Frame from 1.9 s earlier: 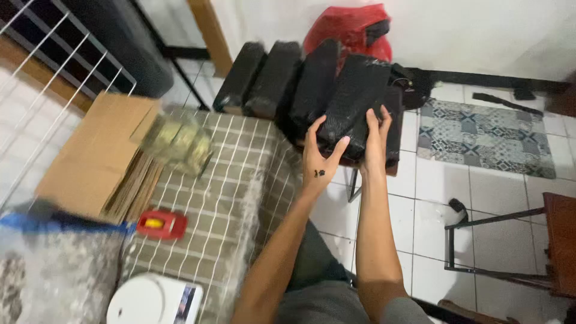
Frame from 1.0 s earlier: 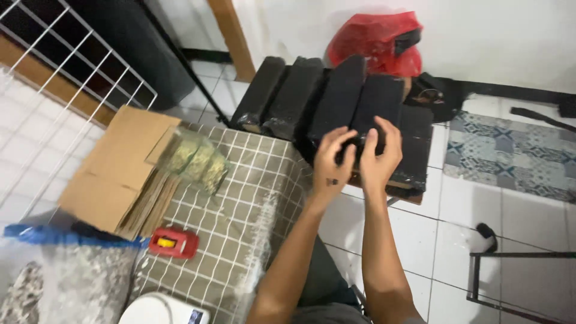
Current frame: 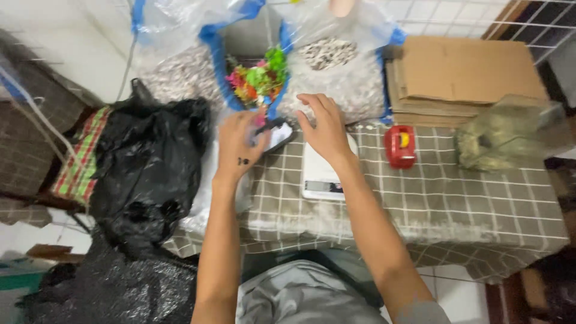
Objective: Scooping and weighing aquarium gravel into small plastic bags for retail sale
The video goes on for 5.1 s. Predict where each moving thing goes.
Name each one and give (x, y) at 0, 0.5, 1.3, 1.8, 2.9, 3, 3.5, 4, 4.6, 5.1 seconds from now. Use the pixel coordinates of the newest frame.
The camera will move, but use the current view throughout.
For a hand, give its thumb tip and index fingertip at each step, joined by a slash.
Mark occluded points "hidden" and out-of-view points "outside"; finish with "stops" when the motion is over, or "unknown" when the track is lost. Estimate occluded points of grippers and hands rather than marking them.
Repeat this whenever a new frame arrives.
small clear plastic bag: (209, 180) (209, 180) (231, 163) (248, 110) (354, 91) (345, 92) (326, 77) (322, 76) (328, 101) (345, 103)
left hand: (271, 131)/(263, 113) (282, 150)/(265, 122) (193, 147)/(194, 140) (186, 135)/(180, 128) (314, 95)/(303, 74) (301, 90)/(296, 77) (345, 121)/(343, 107) (317, 102)/(317, 100) (311, 99)/(308, 90) (345, 129)/(339, 90)
right hand: (299, 113)/(299, 99) (279, 134)/(275, 120) (232, 160)/(229, 154) (272, 121)/(267, 120) (403, 89)/(409, 88) (395, 91)/(402, 89) (332, 126)/(333, 119) (329, 117)/(331, 113) (337, 115)/(338, 110) (360, 101)/(357, 103)

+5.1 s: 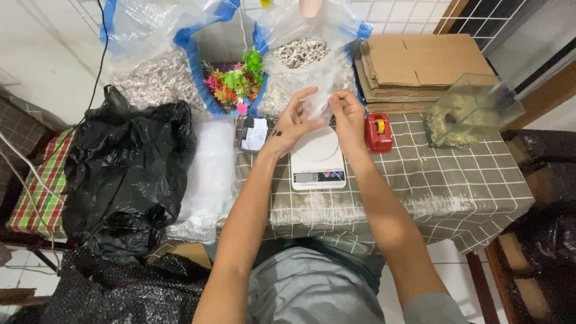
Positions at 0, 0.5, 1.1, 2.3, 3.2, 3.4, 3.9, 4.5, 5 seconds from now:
small clear plastic bag: (320, 97) (306, 95) (301, 105) (274, 50) (276, 40) (272, 36) (266, 30) (277, 31) (278, 36)
pale pink plastic scoop: (310, 7) (310, 7) (310, 7) (310, 7) outside outside (326, 38) (331, 38) (314, 49)
left hand: (322, 122)/(312, 86) (289, 98)/(287, 84) (288, 109)/(284, 97) (259, 48)/(270, 44) (265, 36)/(272, 26) (257, 30)/(263, 25) (255, 22)/(260, 15) (270, 29)/(278, 12) (268, 32)/(277, 17)
right hand: (333, 95)/(330, 97) (312, 105)/(315, 98) (301, 121)/(312, 98) (320, 42)/(316, 32) outside outside (327, 16)/(335, 9) (336, 16)/(340, 22) (318, 33)/(318, 43)

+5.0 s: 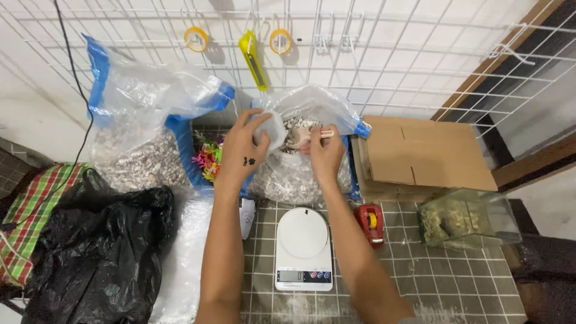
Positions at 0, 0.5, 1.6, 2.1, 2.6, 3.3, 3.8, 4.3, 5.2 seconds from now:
small clear plastic bag: (271, 134) (278, 137) (279, 137) (262, 136) (264, 138) (262, 137) (279, 139) (287, 135) (272, 133)
pale pink plastic scoop: (310, 136) (319, 125) (317, 122) (314, 126) (302, 129) (318, 138) (318, 131) (334, 123) (338, 128)
left hand: (261, 131)/(271, 116) (269, 130)/(280, 121) (270, 132)/(276, 120) (252, 125)/(253, 118) (251, 130)/(257, 119) (256, 133)/(254, 114) (275, 134)/(277, 120) (278, 132)/(286, 119) (265, 129)/(266, 116)
right hand: (313, 130)/(313, 139) (336, 119)/(327, 123) (310, 129)/(311, 125) (316, 135)/(314, 129) (302, 144)/(294, 134) (316, 136)/(321, 140) (330, 125)/(327, 129) (357, 117)/(349, 120) (340, 120)/(347, 126)

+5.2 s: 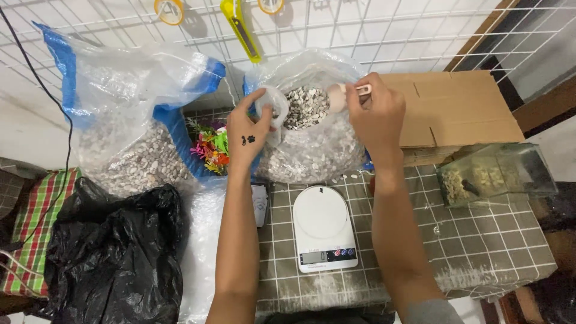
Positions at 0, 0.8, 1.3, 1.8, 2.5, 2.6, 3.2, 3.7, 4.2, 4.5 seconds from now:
small clear plastic bag: (274, 112) (286, 113) (290, 113) (280, 110) (269, 111) (269, 109) (277, 110) (287, 111) (283, 110) (274, 110)
pale pink plastic scoop: (342, 95) (322, 100) (332, 88) (333, 90) (328, 104) (332, 105) (318, 103) (330, 93) (329, 91) (340, 96)
left hand: (265, 108)/(264, 93) (273, 112)/(280, 90) (281, 111)/(287, 93) (265, 110)/(271, 90) (252, 108)/(258, 93) (255, 107)/(259, 90) (267, 107)/(271, 86) (275, 106)/(282, 86) (273, 107)/(276, 87) (265, 110)/(264, 89)
right hand: (348, 87)/(358, 93) (339, 92)/(328, 96) (363, 76)/(345, 82) (342, 83)/(335, 90) (340, 91)/(340, 105) (348, 89)/(347, 102) (340, 95)/(326, 101) (357, 83)/(341, 88) (339, 89)/(334, 92) (346, 86)/(346, 95)

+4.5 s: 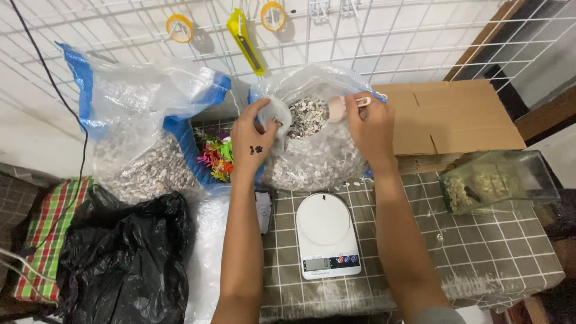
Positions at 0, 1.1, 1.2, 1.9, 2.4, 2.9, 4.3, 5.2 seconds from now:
small clear plastic bag: (277, 121) (292, 122) (291, 125) (276, 120) (284, 116) (288, 127) (288, 120) (285, 120)
pale pink plastic scoop: (341, 107) (334, 102) (320, 107) (303, 125) (328, 101) (315, 110) (318, 110) (331, 105)
left hand: (269, 121)/(268, 100) (284, 121)/(288, 100) (283, 119)/(288, 99) (262, 114)/(264, 94) (276, 116)/(273, 94) (289, 120)/(289, 97) (275, 119)/(282, 99) (270, 118)/(276, 99)
right hand: (347, 97)/(347, 106) (360, 90)/(345, 99) (341, 100)/(330, 103) (316, 121)/(311, 124) (355, 97)/(343, 103) (329, 106)/(326, 108) (336, 106)/(326, 109) (340, 103)/(335, 102)

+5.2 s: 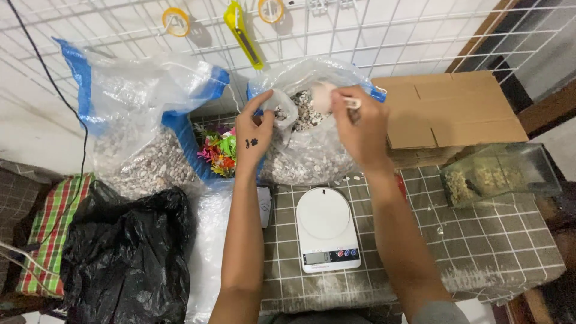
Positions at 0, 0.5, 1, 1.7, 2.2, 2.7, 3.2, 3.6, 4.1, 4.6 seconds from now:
small clear plastic bag: (283, 114) (269, 117) (268, 122) (270, 125) (272, 127) (280, 122) (279, 122) (283, 120) (288, 118) (287, 115)
pale pink plastic scoop: (328, 98) (332, 105) (341, 95) (293, 106) (317, 117) (344, 102) (323, 106) (319, 103) (324, 92) (314, 93)
left hand: (267, 112)/(273, 93) (245, 116)/(254, 99) (245, 120)/(259, 113) (249, 119)/(269, 111) (249, 120)/(270, 109) (263, 116)/(275, 100) (257, 112)/(270, 105) (265, 110)/(277, 97) (276, 112)/(284, 94) (274, 115)/(281, 93)
right hand: (337, 96)/(332, 95) (337, 98)/(342, 101) (339, 97)/(345, 99) (301, 116)/(292, 108) (325, 121)/(320, 119) (355, 89)/(355, 107) (342, 96)/(334, 104) (345, 96)/(330, 101) (357, 88)/(341, 88) (323, 102)/(318, 97)

